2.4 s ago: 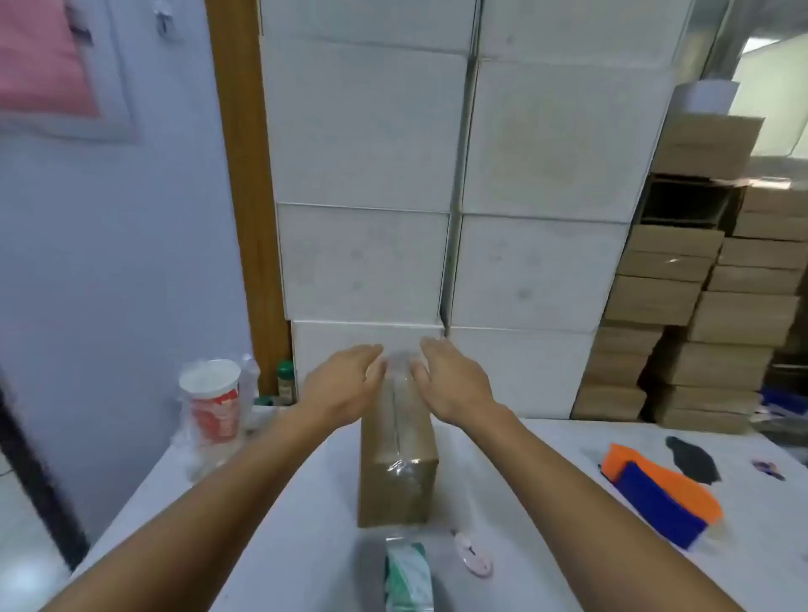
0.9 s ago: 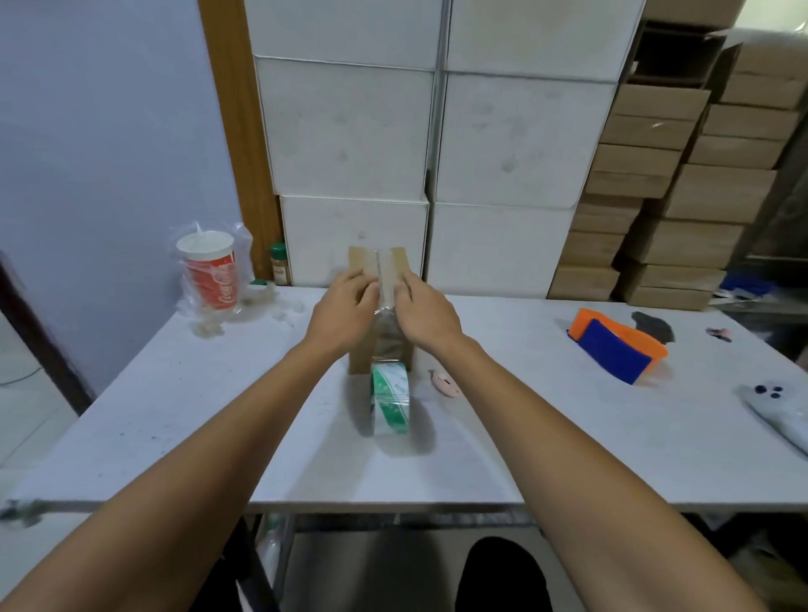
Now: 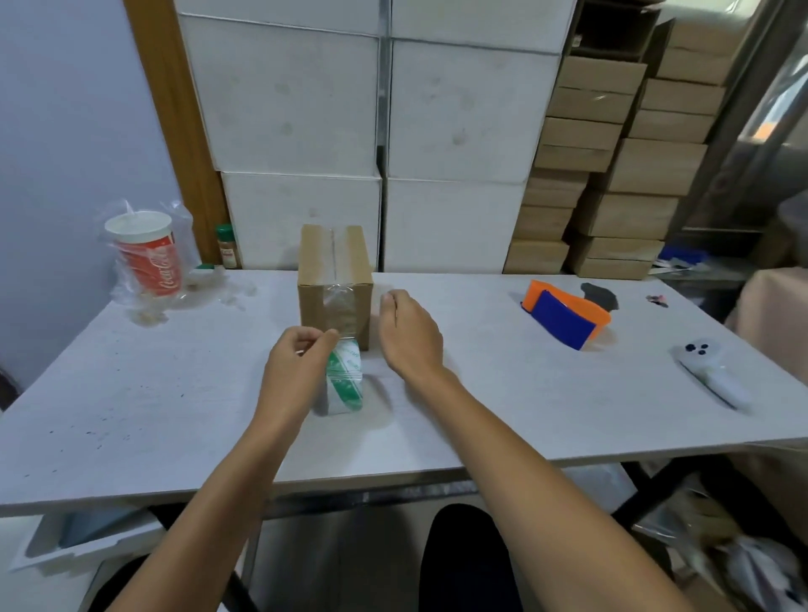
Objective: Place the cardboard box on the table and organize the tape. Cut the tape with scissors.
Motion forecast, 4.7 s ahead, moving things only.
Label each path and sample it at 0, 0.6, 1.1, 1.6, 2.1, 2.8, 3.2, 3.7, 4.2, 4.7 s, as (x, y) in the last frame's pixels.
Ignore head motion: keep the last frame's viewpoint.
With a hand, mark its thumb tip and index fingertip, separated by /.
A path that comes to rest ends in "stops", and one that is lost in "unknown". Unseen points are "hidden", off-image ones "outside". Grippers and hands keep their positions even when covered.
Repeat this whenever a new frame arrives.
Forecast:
small pink oval cutter: hidden hidden (395, 345) (389, 316) (344, 308) (333, 298) (329, 299) (334, 301) (337, 303) (342, 307)
left hand: (329, 327)/(327, 335) (329, 328)/(334, 330) (330, 326)/(339, 324) (337, 313)/(342, 311) (329, 309)/(339, 308) stops
right hand: (393, 295)/(386, 309) (394, 341)/(399, 345) (394, 341)/(402, 343) (385, 319)/(386, 319) (338, 305)/(335, 304) (335, 298)/(334, 300) (329, 298)/(328, 301) (334, 304)/(335, 304) (338, 304)/(338, 305) (343, 308)/(343, 308)

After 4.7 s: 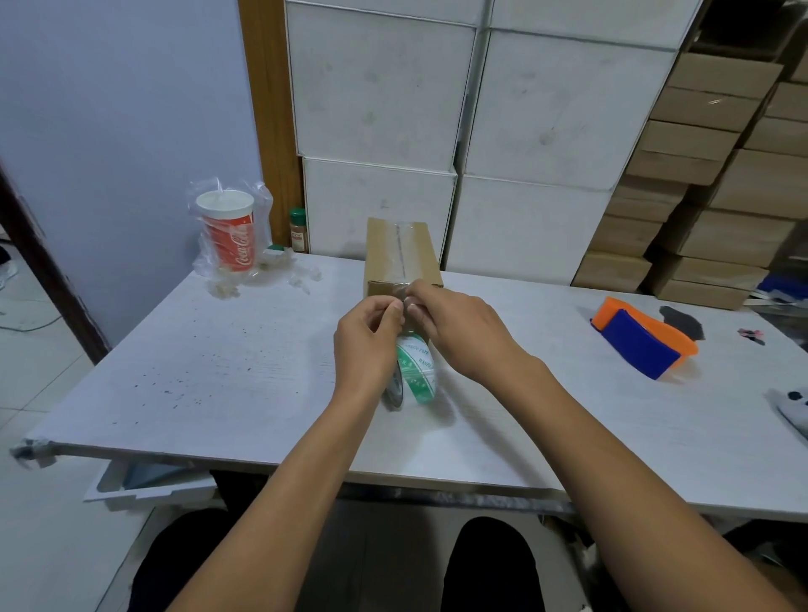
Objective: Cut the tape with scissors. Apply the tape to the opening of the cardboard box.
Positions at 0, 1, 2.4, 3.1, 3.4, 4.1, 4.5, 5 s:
clear tape roll with green and white core: (413, 371) (338, 363) (312, 366) stops
small pink oval cutter: (412, 303) (387, 360) hidden hidden hidden hidden hidden hidden
left hand: (394, 302)/(407, 304) (306, 361)/(285, 318) (371, 289)/(374, 264) (396, 294)/(398, 272) (399, 289)/(400, 272) (395, 290)/(400, 269) (396, 284)/(402, 277) (398, 284)/(408, 275)
right hand: (412, 304)/(411, 304) (380, 361)/(376, 358) (463, 327)/(470, 309) (408, 297)/(409, 271) (411, 296)/(409, 270) (417, 293)/(418, 271) (420, 287)/(417, 274) (422, 288)/(416, 275)

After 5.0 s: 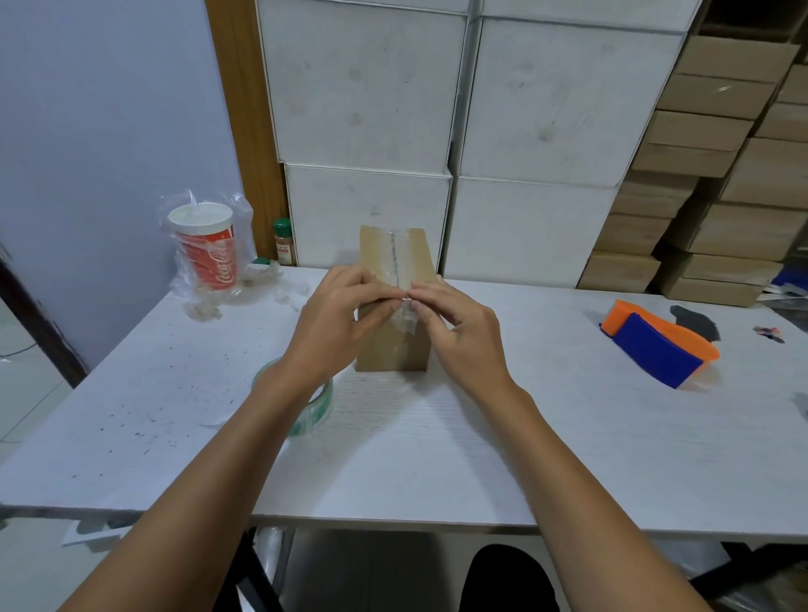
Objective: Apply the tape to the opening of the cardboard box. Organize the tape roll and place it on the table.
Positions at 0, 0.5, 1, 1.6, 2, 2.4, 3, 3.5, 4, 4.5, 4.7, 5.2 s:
clear tape roll with green and white core: (298, 400) (298, 400) (287, 395) (349, 379) (398, 395) (402, 401) (405, 398) (405, 393) (403, 391) (409, 387) (411, 376) (416, 384)
left hand: (395, 301)/(405, 290) (320, 295)/(327, 252) (249, 414)/(263, 383) (324, 352)/(320, 334) (402, 343)/(406, 342) (409, 342)/(412, 326) (402, 350)/(398, 320) (393, 342)/(401, 345) (390, 342)/(402, 347) (391, 358)/(397, 340) (385, 360)/(394, 342) (346, 389)/(347, 378)
right hand: (421, 304)/(414, 290) (420, 307)/(414, 284) (276, 417)/(272, 380) (367, 388)/(367, 387) (399, 409)/(411, 414) (420, 366)/(424, 318) (419, 347)/(413, 344) (420, 346)/(416, 349) (419, 346)/(410, 353) (408, 378)/(432, 357) (409, 382)/(421, 369) (397, 403)/(394, 371)

